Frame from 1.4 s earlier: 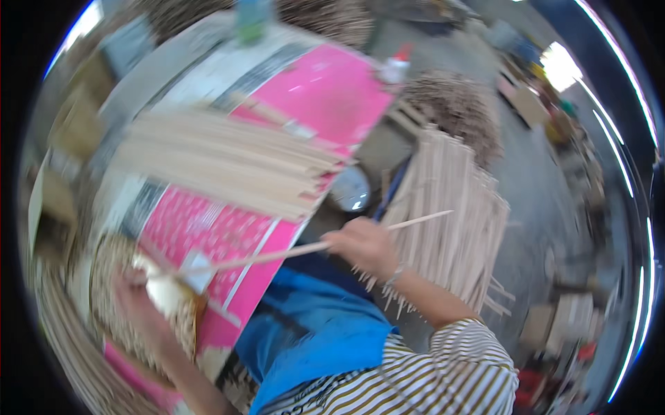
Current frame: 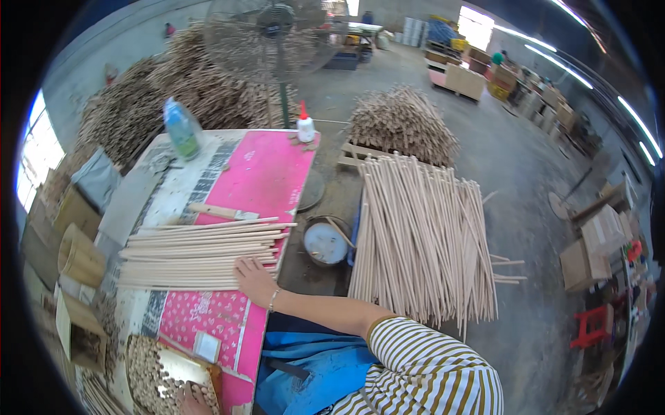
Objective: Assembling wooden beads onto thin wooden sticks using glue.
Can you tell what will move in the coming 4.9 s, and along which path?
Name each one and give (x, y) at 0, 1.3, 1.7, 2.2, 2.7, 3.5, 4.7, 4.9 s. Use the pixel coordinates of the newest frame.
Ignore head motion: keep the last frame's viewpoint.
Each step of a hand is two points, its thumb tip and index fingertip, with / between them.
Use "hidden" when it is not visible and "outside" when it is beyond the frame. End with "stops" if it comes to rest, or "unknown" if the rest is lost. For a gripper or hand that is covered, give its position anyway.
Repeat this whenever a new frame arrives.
thin wooden stick: hidden (167, 225) (167, 256) (166, 262) (169, 256) (183, 278) (207, 329) (220, 333)
round wooden bead: hidden (190, 402) (189, 399) (187, 398) (183, 357) (189, 353) (164, 368) (164, 367)
left hand: (192, 386)/(190, 384) (189, 399)/(186, 397) (189, 399)/(185, 394) (188, 398)/(182, 392) (184, 360)/(180, 353) (188, 358)/(186, 348) (168, 361)/(158, 352) (156, 370)/(156, 356)
right hand: (242, 284)/(237, 267) (203, 310)/(202, 306) (195, 322)/(193, 319) (198, 331)/(197, 327) (177, 306)/(178, 305) (182, 325)/(180, 322) (259, 291)/(243, 281) (279, 294)/(270, 290)

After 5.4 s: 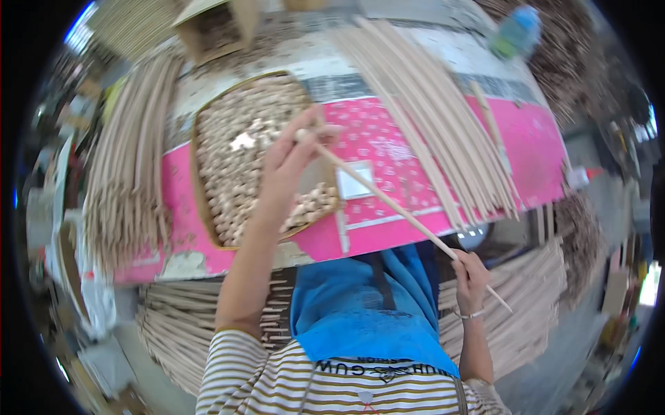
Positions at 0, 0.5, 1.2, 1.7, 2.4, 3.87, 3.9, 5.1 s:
thin wooden stick: (407, 217) (543, 276) hidden hidden hidden hidden hidden hidden
thin wooden stick: hidden hidden hidden hidden (435, 87) (475, 140) (475, 143) (419, 205)
round wooden bead: hidden hidden hidden hidden hidden (347, 173) (346, 173) (293, 148)
left hand: (309, 138)/(313, 113) (315, 164)/(319, 142) (304, 170)/(307, 151) (297, 170)/(301, 152) (315, 191)/(315, 185) (348, 178)/(347, 170) (348, 178)/(347, 170) (307, 152)/(306, 130)
right hand: (455, 260)/(454, 251) (530, 299)/(531, 296) (516, 227)/(520, 219) (457, 177)/(461, 177) (365, 154)/(368, 152) (411, 151)/(400, 149) (410, 153)/(400, 150) (469, 241)/(482, 223)

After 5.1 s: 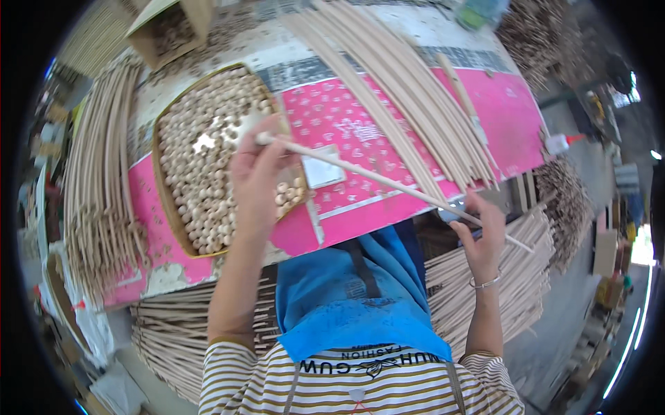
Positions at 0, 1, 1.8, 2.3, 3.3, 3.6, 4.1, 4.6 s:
thin wooden stick: (400, 188) (544, 263) hidden hidden hidden hidden hidden hidden
round wooden bead: (264, 138) (578, 216) hidden hidden hidden hidden hidden hidden
thin wooden stick: hidden hidden hidden (467, 95) (460, 88) (466, 101) (461, 118) (476, 189)
round wooden bead: hidden hidden hidden hidden (292, 156) (310, 151) (318, 155) (315, 156)
left hand: (278, 141)/(276, 119) (355, 154)/(361, 134) (223, 157)/(226, 142) (232, 144)/(225, 140) (291, 160)/(294, 149) (309, 155)/(313, 144) (310, 157)/(319, 148) (308, 157)/(316, 151)
right hand: (456, 222)/(468, 203) (516, 292)/(517, 291) (441, 145)/(443, 144) (394, 137)/(392, 135) (378, 122)/(371, 121) (392, 115)/(381, 116) (384, 130)/(372, 128) (367, 167)/(364, 160)

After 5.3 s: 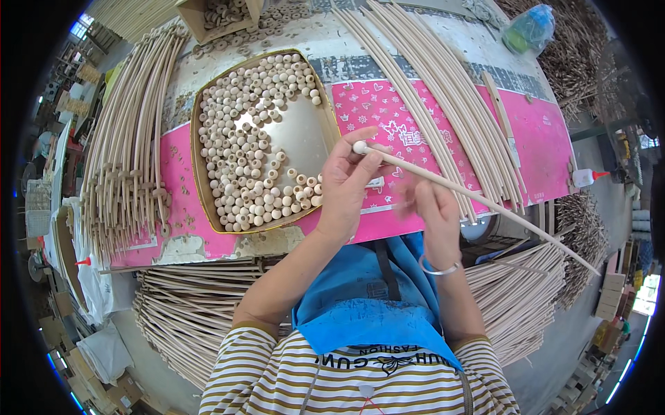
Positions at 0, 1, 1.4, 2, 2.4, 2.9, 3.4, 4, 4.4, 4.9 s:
thin wooden stick: (483, 200) (577, 265) hidden hidden hidden hidden hidden hidden hidden hidden
round wooden bead: (359, 147) (624, 208) hidden hidden hidden hidden hidden hidden hidden hidden
thin wooden stick: hidden hidden hidden (430, 108) (474, 95) (457, 82) (506, 112) (510, 128) (507, 157) (498, 185)
round wooden bead: hidden hidden hidden hidden (272, 113) (310, 147) (344, 148) (370, 150) (365, 150) (359, 150)
left hand: (377, 152)/(374, 130) (422, 139)/(425, 119) (353, 147)/(362, 132) (262, 136)/(263, 121) (273, 118)/(270, 110) (311, 150)/(311, 137) (342, 156)/(345, 144) (370, 156)/(372, 146) (366, 155)/(368, 147) (358, 154)/(364, 136)
right hand: (421, 193)/(409, 185) (526, 305)/(527, 298) (538, 269)/(546, 264) (460, 168)/(464, 164) (423, 145)/(423, 141) (379, 148)/(381, 144) (444, 125)/(436, 123) (451, 129)/(442, 125) (440, 150)/(435, 143) (439, 166)/(433, 159)

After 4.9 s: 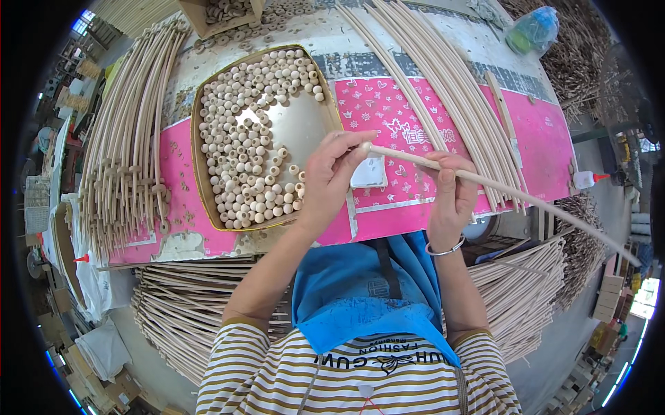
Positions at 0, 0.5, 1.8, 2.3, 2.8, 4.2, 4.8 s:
thin wooden stick: (504, 188) (479, 221) (522, 296) (525, 329) hidden hidden hidden
round wooden bead: (366, 148) (345, 125) (556, 234) (573, 304) hidden hidden hidden
thin wooden stick: hidden hidden hidden hidden hidden (499, 123) (482, 102)
round wooden bead: hidden hidden hidden hidden hidden (306, 118) (320, 159)
left hand: (365, 153)/(371, 135) (324, 122)/(323, 101) (435, 164)/(434, 150) (439, 177)/(439, 167) (422, 184)/(426, 170) (303, 122)/(302, 114) (316, 159)/(321, 151)
right hand: (446, 167)/(440, 160) (466, 230)/(484, 213) (501, 334)/(505, 335) (501, 338)/(502, 339) (522, 322)/(528, 322) (425, 141)/(425, 140) (388, 144)/(389, 144)

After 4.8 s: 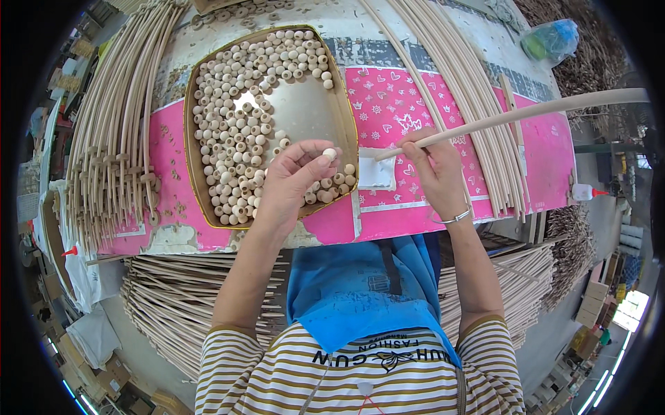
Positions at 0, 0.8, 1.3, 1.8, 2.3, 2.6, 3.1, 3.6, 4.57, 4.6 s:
thin wooden stick: (509, 115) (531, 155) (525, 179) (521, 210) (476, 211) (467, 235) (530, 281) hidden hidden hidden
round wooden bead: (329, 155) (373, 146) (375, 152) (376, 153) (361, 133) (347, 108) hidden hidden hidden hidden
left hand: (326, 155)/(330, 146) (369, 146)/(375, 139) (369, 150)/(377, 147) (370, 149)/(376, 145) (382, 138)/(382, 118) (324, 101)/(330, 80) (478, 134)/(479, 106) (405, 167)/(414, 152) (280, 81)/(278, 71) (282, 81)/(280, 72)
right hand: (406, 145)/(405, 144) (493, 142)/(472, 135) (478, 164)/(458, 159) (466, 189)/(451, 180) (461, 234)/(464, 221) (481, 264)/(493, 253) (503, 298)/(500, 291) (528, 250)/(533, 245) (455, 153)/(452, 150) (446, 151)/(444, 150)

